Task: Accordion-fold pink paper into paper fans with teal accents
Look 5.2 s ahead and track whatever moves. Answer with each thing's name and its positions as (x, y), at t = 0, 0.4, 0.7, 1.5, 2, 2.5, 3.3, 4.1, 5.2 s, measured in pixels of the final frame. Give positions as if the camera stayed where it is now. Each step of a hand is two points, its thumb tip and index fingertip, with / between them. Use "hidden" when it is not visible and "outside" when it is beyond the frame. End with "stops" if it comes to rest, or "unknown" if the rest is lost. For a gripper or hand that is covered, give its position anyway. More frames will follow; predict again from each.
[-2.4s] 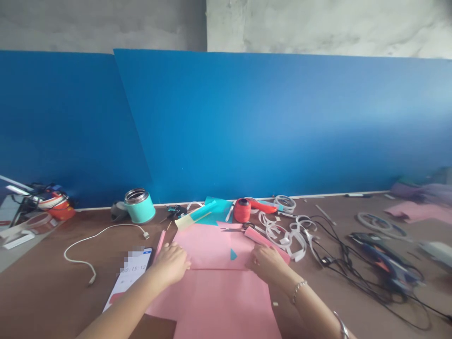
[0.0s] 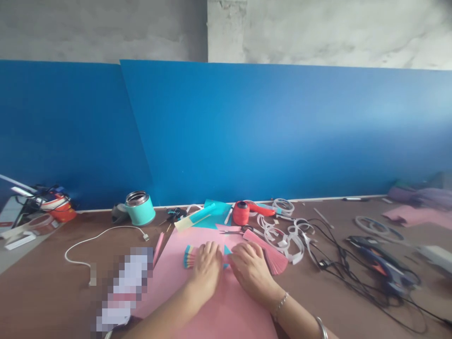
pleated pink paper fan with teal edge: (225, 260) (221, 265) (221, 265) (221, 267) (226, 269) (220, 274) stops
left hand: (215, 259)/(223, 250) (199, 266)/(204, 277) (203, 270)/(208, 275) (200, 264)/(202, 275) (211, 271)/(215, 279) (202, 274)/(207, 284) (187, 276)/(192, 286) (178, 280)/(187, 273) (184, 270)/(184, 281)
right hand: (233, 262)/(228, 257) (238, 265)/(237, 270) (234, 265)/(229, 269) (241, 260)/(241, 267) (241, 265)/(238, 268) (235, 272)/(234, 280) (247, 273)/(245, 279) (247, 269)/(247, 277) (248, 268)/(250, 275)

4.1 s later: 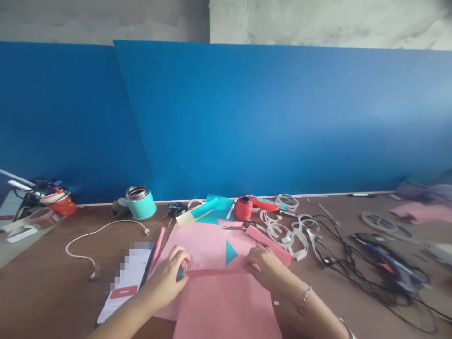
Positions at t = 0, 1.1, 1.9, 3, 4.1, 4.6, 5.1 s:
left hand: (180, 275)/(189, 268) (186, 265)/(186, 276) (189, 269)/(196, 268) (207, 264)/(211, 268) (199, 287)/(213, 269) (200, 294)/(213, 269) (200, 289)/(194, 259)
right hand: (250, 265)/(250, 272) (250, 263)/(253, 271) (251, 263)/(250, 269) (242, 262)/(238, 269) unknown

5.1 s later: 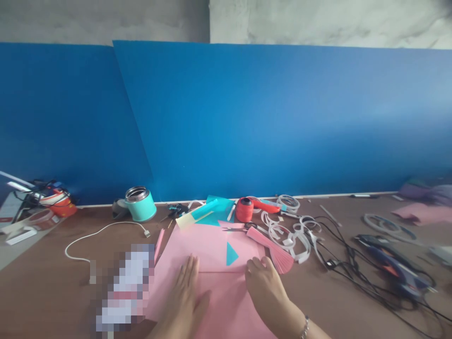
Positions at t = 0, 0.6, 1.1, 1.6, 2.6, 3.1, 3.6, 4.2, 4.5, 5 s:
pleated pink paper fan with teal edge: (222, 269) (226, 251) (223, 235) (221, 244) (228, 246) stops
left hand: (201, 292)/(195, 262) (215, 253)/(224, 253) (214, 240)/(217, 232) (213, 243)/(214, 239) (213, 242)/(210, 241) (208, 239)/(205, 239) unknown
right hand: (251, 277)/(248, 284) (252, 249)/(246, 239) (239, 231)/(240, 237) (234, 239)/(233, 245) (238, 242)/(242, 247) (235, 252)/(234, 234) (237, 247)/(243, 233) (238, 248)/(232, 239) (241, 243)/(233, 245) (242, 243)/(236, 246)

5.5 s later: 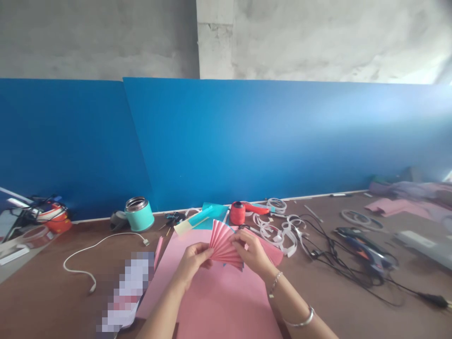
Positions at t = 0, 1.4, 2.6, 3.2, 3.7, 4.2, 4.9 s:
pleated pink paper fan with teal edge: (225, 245) (210, 228) (219, 234) (215, 233) (209, 231) (205, 229) (204, 229)
left hand: (216, 248)/(215, 250) (208, 239)/(206, 239) (222, 248)/(221, 246) (217, 245)/(218, 247) (211, 241)/(209, 245) (208, 240)/(203, 246) (207, 240)/(203, 248)
right hand: (235, 242)/(230, 244) (229, 235)/(230, 246) (232, 244)/(234, 256) (232, 249)/(236, 258) (231, 239)/(228, 252) (244, 251)/(241, 254) (229, 240)/(227, 244)

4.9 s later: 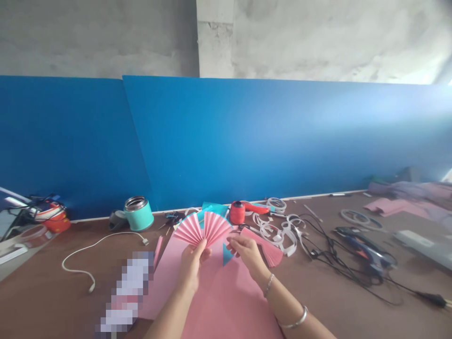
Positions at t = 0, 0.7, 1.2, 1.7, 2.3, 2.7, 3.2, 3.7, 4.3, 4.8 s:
pleated pink paper fan with teal edge: (203, 229) (208, 230) (206, 230) (227, 249) (230, 254) (228, 247) (225, 247) (225, 247) (228, 248) (228, 248)
left hand: (207, 239)/(202, 247) (212, 241)/(209, 244) (210, 241)/(209, 242) (220, 250)/(221, 249) (223, 257)/(224, 258) (216, 247)/(217, 246) (210, 242)/(212, 238) (208, 241)/(210, 237) (213, 244)/(215, 237) (213, 246)/(214, 239)
right hand: (229, 240)/(226, 243) (232, 237)/(232, 244) (237, 233)/(239, 251) (237, 235)/(232, 230) (235, 233)/(238, 242) (236, 233)/(238, 240) (234, 236)/(238, 242) (235, 236)/(239, 241) stops

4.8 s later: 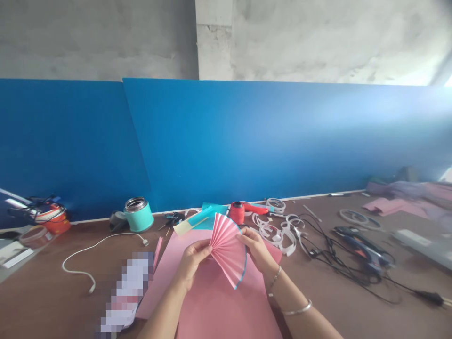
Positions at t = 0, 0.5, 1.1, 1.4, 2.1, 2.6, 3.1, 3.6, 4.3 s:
pleated pink paper fan with teal edge: (228, 249) (229, 250) (224, 239) (212, 229) (226, 237) (227, 242) stops
left hand: (213, 246)/(214, 240) (215, 249)/(216, 241) (215, 249)/(215, 244) (213, 245)/(210, 242) (222, 250)/(226, 255) (223, 250)/(226, 264) (224, 250)/(223, 266) (226, 250)/(224, 268) (227, 251)/(232, 259)
right hand: (237, 235)/(241, 239) (237, 236)/(242, 238) (242, 227)/(233, 231) (230, 246)/(229, 246) (225, 248)/(233, 250) (223, 249)/(223, 251) (224, 249)/(216, 241) (224, 251)/(220, 248) (232, 237)/(230, 235)

